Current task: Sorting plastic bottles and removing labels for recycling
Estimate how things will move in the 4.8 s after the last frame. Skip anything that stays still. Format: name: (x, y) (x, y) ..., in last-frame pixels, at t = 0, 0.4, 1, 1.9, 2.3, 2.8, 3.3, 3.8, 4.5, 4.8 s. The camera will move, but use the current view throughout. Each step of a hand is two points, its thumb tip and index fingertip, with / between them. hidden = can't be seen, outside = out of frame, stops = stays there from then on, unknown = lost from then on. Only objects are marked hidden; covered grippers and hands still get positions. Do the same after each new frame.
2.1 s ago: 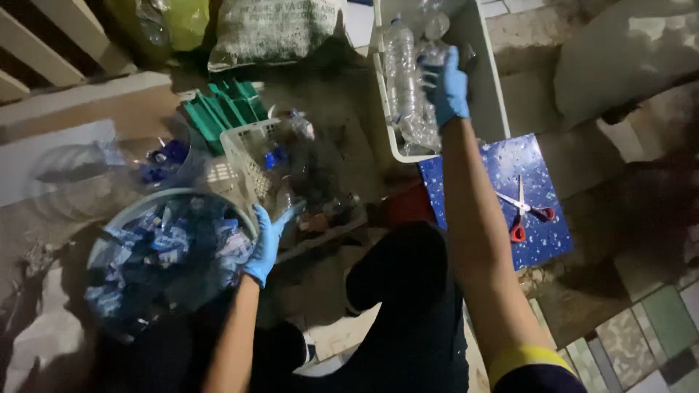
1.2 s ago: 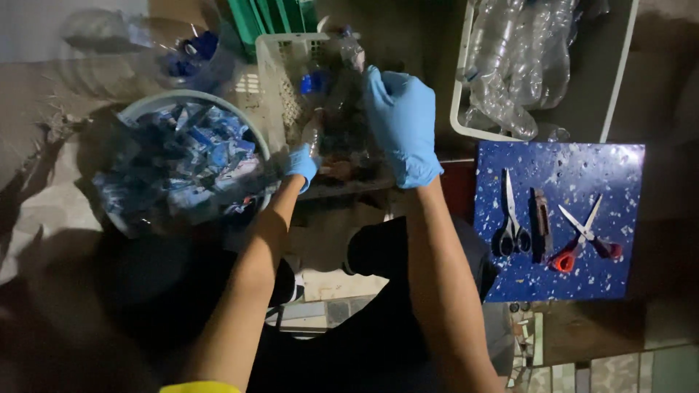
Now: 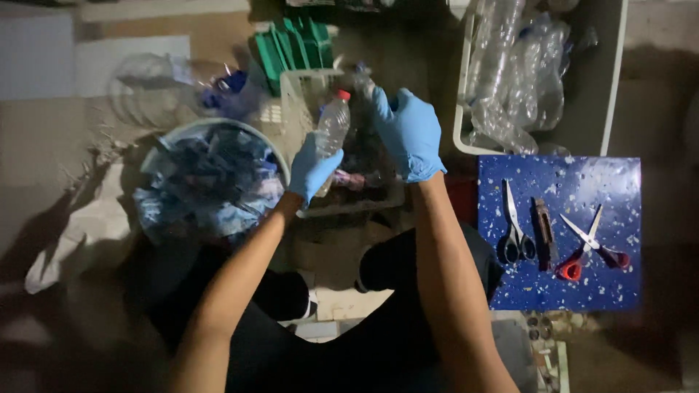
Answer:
small clear plastic bottle: (330, 136) (320, 162) (319, 167) (313, 197) (326, 169) (324, 165) (321, 186) (319, 192) (304, 182) (300, 169)
red bottle cap: (343, 96) (334, 112) hidden hidden hidden (341, 121) (339, 125) (325, 128) (232, 105) (202, 98)
left hand: (344, 152)/(327, 141) (323, 175)/(309, 152) (304, 180)/(302, 158) (325, 212)/(332, 192) (327, 181)/(323, 168) (316, 175)/(310, 166) (336, 205)/(334, 180) (329, 204)/(342, 196) (310, 169)/(317, 173) (297, 160)/(305, 168)
right hand: (375, 92)/(392, 114) (336, 111)/(364, 135) (321, 113)/(345, 137) (327, 113)/(341, 142) (337, 108)/(354, 133) (326, 108)/(348, 134) (319, 117)/(345, 146) (325, 111)/(336, 146) (190, 38)/(245, 60) (238, 58)/(278, 76)

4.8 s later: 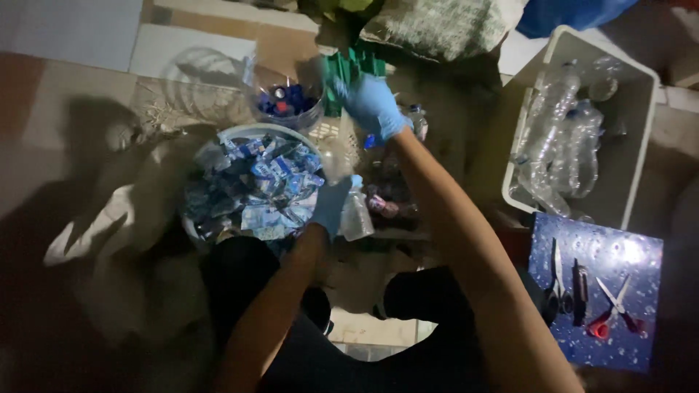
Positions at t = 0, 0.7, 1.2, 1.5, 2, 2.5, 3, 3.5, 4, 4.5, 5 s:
small clear plastic bottle: (346, 188) (432, 111) (664, 135) (627, 180) stops
large crumpled clear plastic bottle: (421, 125) (421, 125) (421, 125) (421, 125) (421, 125) (421, 125) (421, 125) (403, 131) (430, 119) (491, 142) (472, 146)
dark blue bottle cap: (410, 99) (410, 99) (410, 99) (410, 99) hidden hidden hidden (388, 107) (414, 83) (449, 60) (430, 54)
plastic bottle label: (420, 120) (420, 120) (420, 120) (420, 120) (420, 120) (420, 120) (420, 120) (400, 128) (425, 112) (472, 123) (454, 124)
black-handled scissors: (557, 285) (557, 285) (557, 285) (557, 285) (557, 285) (557, 285) (557, 285) (557, 285) (557, 285) (557, 285) (586, 266)
left hand: (348, 180)/(351, 188) (340, 160)/(350, 153) (342, 170)/(352, 169) (347, 171)/(358, 173) (352, 168)/(361, 171) (351, 190)/(357, 195) (391, 148)/(384, 150) (405, 138)/(385, 137) (417, 121)/(408, 115) (439, 127)/(440, 111) (422, 124)/(426, 110)
right hand: (329, 79)/(354, 101) (423, 151)/(415, 155) (644, 153)/(646, 169) (658, 174)/(682, 196) (660, 95)/(661, 89) (477, 124)/(488, 116) (465, 133)/(471, 129) (439, 162)/(455, 141) (450, 157)/(462, 150) (623, 159)/(617, 158) (581, 276)/(583, 272)

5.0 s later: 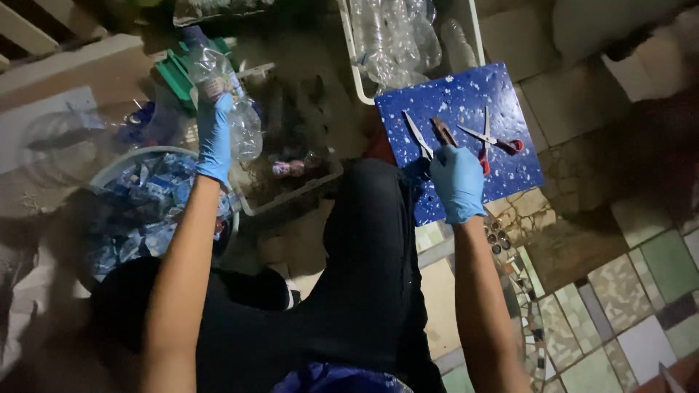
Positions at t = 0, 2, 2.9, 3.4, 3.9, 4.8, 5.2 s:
large crumpled clear plastic bottle: (225, 98) (122, 161) (144, 159) (157, 153) (179, 145) (196, 147) (188, 149)
dark blue bottle cap: (192, 34) (119, 69) (146, 72) (156, 67) (169, 63) (189, 66) (181, 66)
plastic bottle label: (220, 86) (94, 153) (118, 150) (135, 144) (163, 136) (183, 138) (176, 143)
black-handled scissors: (425, 151) (216, 193) (221, 189) (226, 191) (227, 188) stops
left hand: (226, 100)/(228, 85) (149, 137)/(166, 118) (164, 143)/(184, 126) (177, 153)/(194, 130) (195, 153)/(197, 128) (210, 153)/(210, 131) (202, 155)/(202, 132)
right hand: (436, 160)/(439, 157) (232, 207)/(240, 212) (240, 208)/(255, 210) (238, 209)/(253, 208) (242, 205)/(257, 206) (235, 209)/(252, 207) (243, 204)/(256, 205)

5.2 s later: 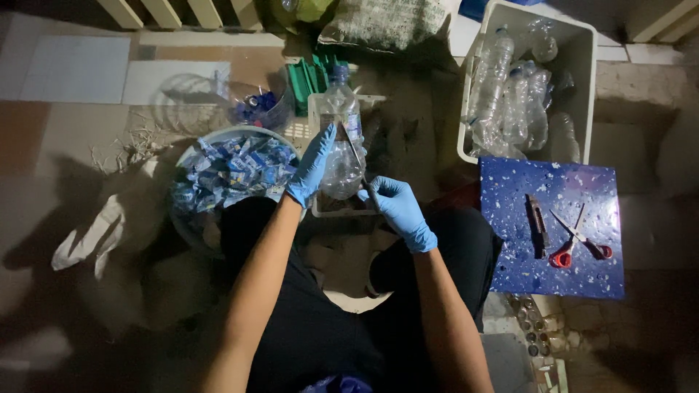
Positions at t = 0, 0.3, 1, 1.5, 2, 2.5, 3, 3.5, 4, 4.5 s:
large crumpled clear plastic bottle: (341, 135) (340, 138) (347, 144) (347, 144) (346, 146) (352, 153) (336, 136) (348, 129) (359, 141) (345, 160)
dark blue bottle cap: (339, 72) (339, 78) (349, 84) (352, 85) (354, 88) (362, 96) (329, 75) (344, 70) (359, 85) (344, 109)
plastic bottle label: (343, 127) (344, 130) (350, 136) (352, 136) (352, 138) (358, 142) (339, 121) (351, 117) (363, 129) (344, 150)
black-handled scissors: (364, 177) (363, 177) (366, 178) (364, 175) (365, 174) (372, 170) (504, 189) (505, 213) (516, 230) (516, 230)
left hand: (319, 146)/(329, 128) (316, 147)/(329, 132) (325, 147)/(335, 130) (330, 151)/(343, 134) (333, 150)/(344, 133) (344, 156)/(351, 143) (327, 129)/(330, 119) (341, 126)/(342, 118) (357, 130)/(365, 134) (340, 160)/(345, 150)
right hand: (359, 196)/(370, 201) (356, 197)/(368, 202) (359, 195)/(371, 203) (359, 197)/(371, 203) (359, 194)/(370, 202) (367, 191)/(373, 196) (506, 188)/(510, 185) (516, 226)/(515, 231) (495, 166)/(498, 174) (354, 154)/(362, 140)

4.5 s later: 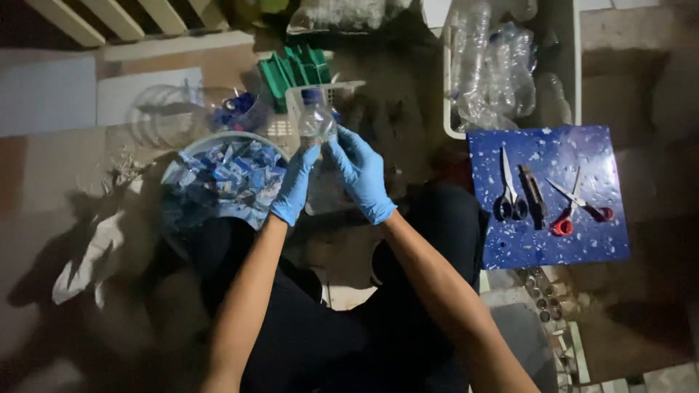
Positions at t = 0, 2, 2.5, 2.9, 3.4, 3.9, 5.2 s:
large crumpled clear plastic bottle: (321, 151) (316, 137) (304, 143) (289, 145) (304, 140) (286, 162) (310, 170)
dark blue bottle cap: (311, 96) (321, 89) (312, 79) (299, 78) (291, 97) (284, 113) (343, 138)
plastic bottle label: (318, 140) (297, 132) (222, 159) (212, 186) hidden hidden hidden
left hand: (318, 150)/(322, 138) (311, 149)/(306, 145) (233, 153)/(233, 160) (200, 188)/(212, 189) (212, 161)/(205, 167) (310, 153)/(301, 140) (327, 182)/(318, 158)
right hand: (326, 144)/(332, 128) (309, 164)/(330, 132) (303, 163)/(322, 129) (290, 163)/(309, 131) (311, 158)/(325, 124) (306, 183)/(310, 146) (338, 140)/(341, 139)

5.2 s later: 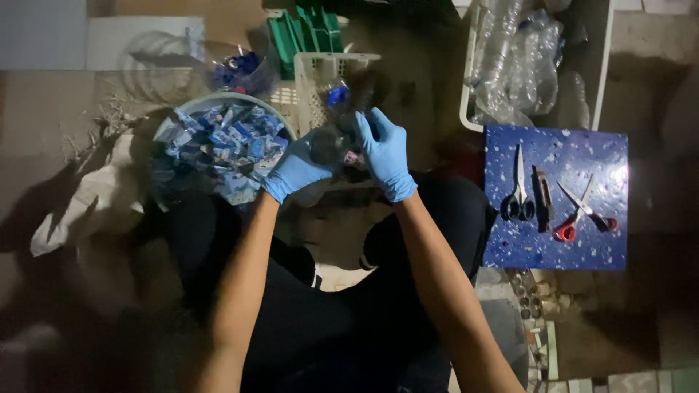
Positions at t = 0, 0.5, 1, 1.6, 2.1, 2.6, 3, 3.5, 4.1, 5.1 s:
large crumpled clear plastic bottle: (324, 151) (318, 170) (322, 167) (284, 124) (325, 100) (593, 10) (608, 21) (571, 34) (571, 34) hidden
small bottle with pink label: (355, 159) (355, 159) (355, 159) (355, 159) (355, 159) (355, 159) (355, 159) (355, 159) (362, 171) (337, 163)
left hand: (337, 164)/(329, 136) (339, 157)/(324, 154) (342, 147)/(333, 154) (278, 95)/(276, 103) (289, 101)/(294, 95) (299, 112)/(305, 105) (316, 124)/(325, 116) (338, 160)/(341, 160) (348, 176)/(348, 170) (329, 158)/(338, 158)
right hand: (356, 121)/(358, 119) (257, 49)/(286, 76) outside/(280, 34) (310, 159)/(330, 119) (356, 148)/(370, 115) (569, 52)/(593, 44) (579, 36)/(592, 31) (448, 49)/(443, 36) (484, 63)/(472, 56) (479, 57)/(468, 61)

